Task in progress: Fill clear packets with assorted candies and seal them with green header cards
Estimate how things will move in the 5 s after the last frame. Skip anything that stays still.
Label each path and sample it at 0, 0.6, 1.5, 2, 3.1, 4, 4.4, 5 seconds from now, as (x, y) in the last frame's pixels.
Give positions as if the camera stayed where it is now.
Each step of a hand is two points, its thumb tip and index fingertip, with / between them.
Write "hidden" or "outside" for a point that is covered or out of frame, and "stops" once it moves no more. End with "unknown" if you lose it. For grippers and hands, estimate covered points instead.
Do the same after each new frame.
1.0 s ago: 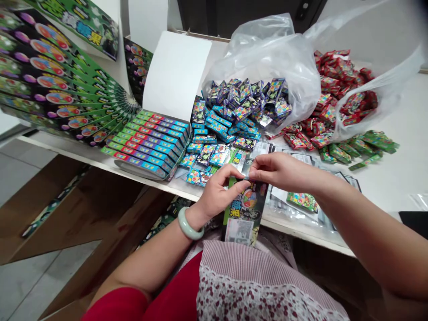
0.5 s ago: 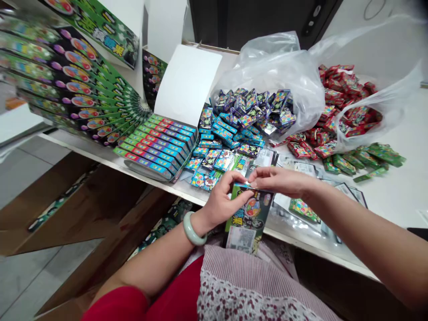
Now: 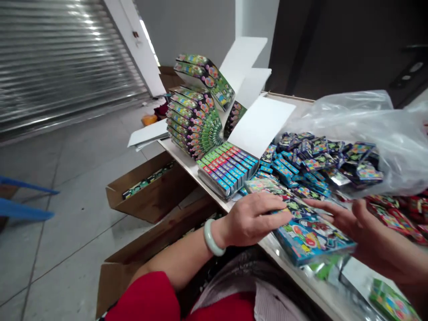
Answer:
green and black candy packet: (302, 226) (233, 147) (228, 153) (244, 151) stops
green and black candy packet: hidden hidden hidden hidden (303, 225) (336, 214) (337, 225) (322, 224)
left hand: (277, 229)/(294, 224) (232, 163)/(233, 160) (214, 151)/(217, 150) (229, 152)/(229, 151) (304, 251)/(315, 237) (322, 215)/(336, 208) (317, 222)/(323, 211) (319, 205)/(315, 209)
right hand: (336, 201)/(303, 204) (248, 150)/(243, 142) (236, 163)/(232, 157) (240, 194)/(236, 188) (312, 213)/(324, 197) (349, 220)/(333, 220) (361, 228)/(333, 226) (343, 236)/(335, 228)

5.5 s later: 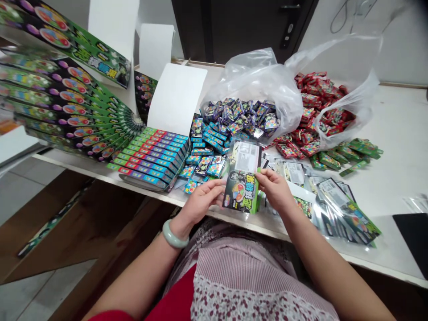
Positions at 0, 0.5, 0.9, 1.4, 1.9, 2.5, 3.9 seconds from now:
green and black candy packet: (242, 177) (237, 183) (244, 189) (237, 177) (238, 167) (233, 186) (245, 221)
left hand: (226, 189)/(228, 187) (230, 193)/(233, 189) (231, 198)/(231, 200) (222, 187)/(225, 175) (218, 178)/(220, 179) (224, 189)/(225, 186) (233, 200)/(236, 185)
right hand: (256, 175)/(256, 177) (243, 187)/(240, 187) (258, 175)/(258, 159) (247, 177)/(239, 176) (244, 185)/(243, 169) (235, 203)/(243, 205) (265, 205)/(264, 190)

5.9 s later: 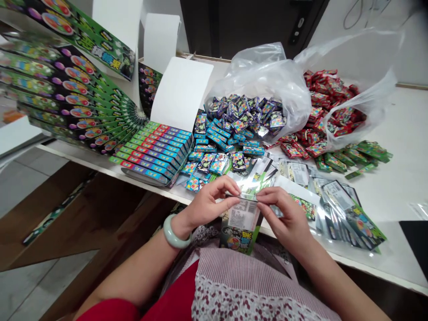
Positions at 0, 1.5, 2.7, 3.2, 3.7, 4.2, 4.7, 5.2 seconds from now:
green and black candy packet: (241, 223) (250, 218) (247, 211) (235, 194) (227, 183) (221, 174) (229, 168) (235, 174)
small green candy box: hidden hidden hidden (364, 167) (338, 164) (297, 170) (296, 169) (278, 178)
left hand: (239, 200)/(237, 198) (249, 191)/(247, 191) (241, 187)/(245, 177) unknown
right hand: (261, 205)/(259, 205) (270, 190)/(272, 195) (271, 170)/(270, 172) (366, 161)/(368, 162) (338, 172)/(345, 155) (302, 166)/(309, 150) (296, 177)/(297, 156) (282, 190)/(272, 163)

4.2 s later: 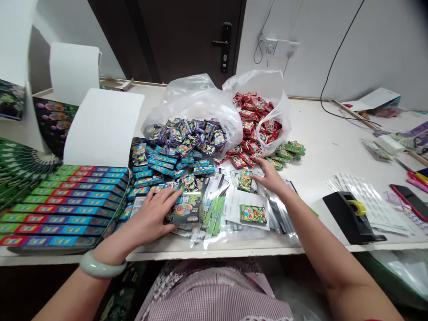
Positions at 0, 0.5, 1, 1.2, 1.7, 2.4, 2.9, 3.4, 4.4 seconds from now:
green and black candy packet: (171, 209) (174, 202) (180, 208) (181, 216) (181, 218) (184, 217) (167, 208) (160, 208) (176, 213)
small green candy box: (246, 181) (245, 180) (220, 201) (220, 209) (218, 202) (213, 209) hidden hidden hidden
small red candy box: hidden hidden hidden hidden (228, 167) (228, 167) (235, 161) (236, 157) (213, 192)
left hand: (171, 219)/(181, 191) (180, 216)/(181, 183) (189, 224)/(189, 187) (188, 233)/(189, 193) (188, 240)/(189, 197) (189, 238)/(186, 196) (179, 224)/(171, 188) (170, 223)/(160, 186) (185, 231)/(178, 191)
right hand: (248, 176)/(250, 161) (246, 188)/(243, 169) (227, 211)/(211, 188) (229, 220)/(208, 201) (225, 216)/(210, 199) (218, 227)/(205, 198) (235, 161)/(238, 159) (240, 156)/(240, 155) (224, 205)/(209, 184)

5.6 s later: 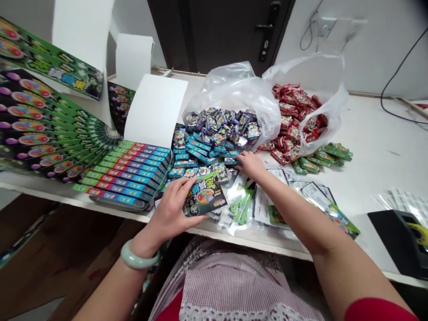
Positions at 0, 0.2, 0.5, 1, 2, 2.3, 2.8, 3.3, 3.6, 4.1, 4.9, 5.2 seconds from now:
green and black candy packet: (197, 197) (188, 192) (180, 194) (181, 195) (203, 205) (207, 200) (191, 201) (194, 200) (196, 202) (207, 205) (206, 201) (221, 222)
small purple candy box: hidden (216, 173) (216, 173) (215, 176) (230, 201) (228, 198) hidden hidden hidden hidden hidden hidden
small blue candy box: (231, 161) (233, 159) (236, 170) (240, 167) (240, 167) (239, 168) (239, 170) (240, 170) (243, 171) (234, 194) (228, 185) (230, 183)
left hand: (204, 211)/(198, 176) (195, 207)/(187, 173) (189, 207)/(179, 174) (192, 210)/(180, 175) (211, 230)/(208, 186) (211, 220)/(206, 182) (199, 217)/(193, 183) (200, 215)/(194, 182) (204, 218)/(197, 182) (213, 224)/(206, 187) (214, 218)/(201, 185) (219, 211)/(211, 192)
right hand: (238, 166)/(235, 159) (241, 163)/(237, 161) (248, 170)/(237, 168) (218, 186)/(217, 174) (248, 215)/(236, 204) (239, 209)/(229, 182) (243, 170)/(245, 163) (237, 176)/(242, 160) (243, 165)/(245, 159) (233, 187)/(234, 177) (223, 195)/(223, 184) (234, 196)/(233, 180)

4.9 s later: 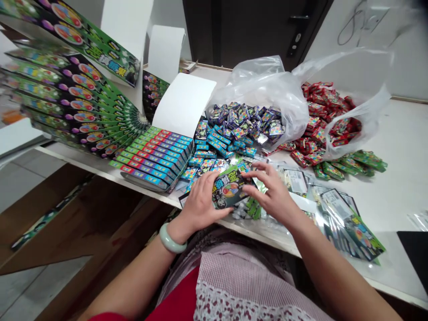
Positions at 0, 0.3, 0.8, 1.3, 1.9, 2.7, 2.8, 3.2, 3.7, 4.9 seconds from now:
green and black candy packet: (225, 189) (238, 211) (237, 226) (240, 229) (240, 229) (239, 232) (238, 233) (237, 226) (243, 225) (241, 228)
left hand: (230, 207)/(221, 174) (237, 200)/(230, 181) (231, 211)/(227, 182) (231, 196)/(234, 195) (240, 193)/(236, 193) (234, 204)/(235, 197) (235, 205)/(235, 192) (230, 196)/(231, 192) (235, 194)/(234, 191) (246, 206)/(241, 193)
right hand: (242, 185)/(243, 175) (254, 188)/(253, 173) (255, 201)/(261, 187) (260, 197)/(256, 193) (249, 195)/(250, 196) (258, 206)/(256, 206) (257, 206)/(255, 207) (279, 187)/(274, 183) (284, 183)/(285, 187) (243, 195)/(246, 195)

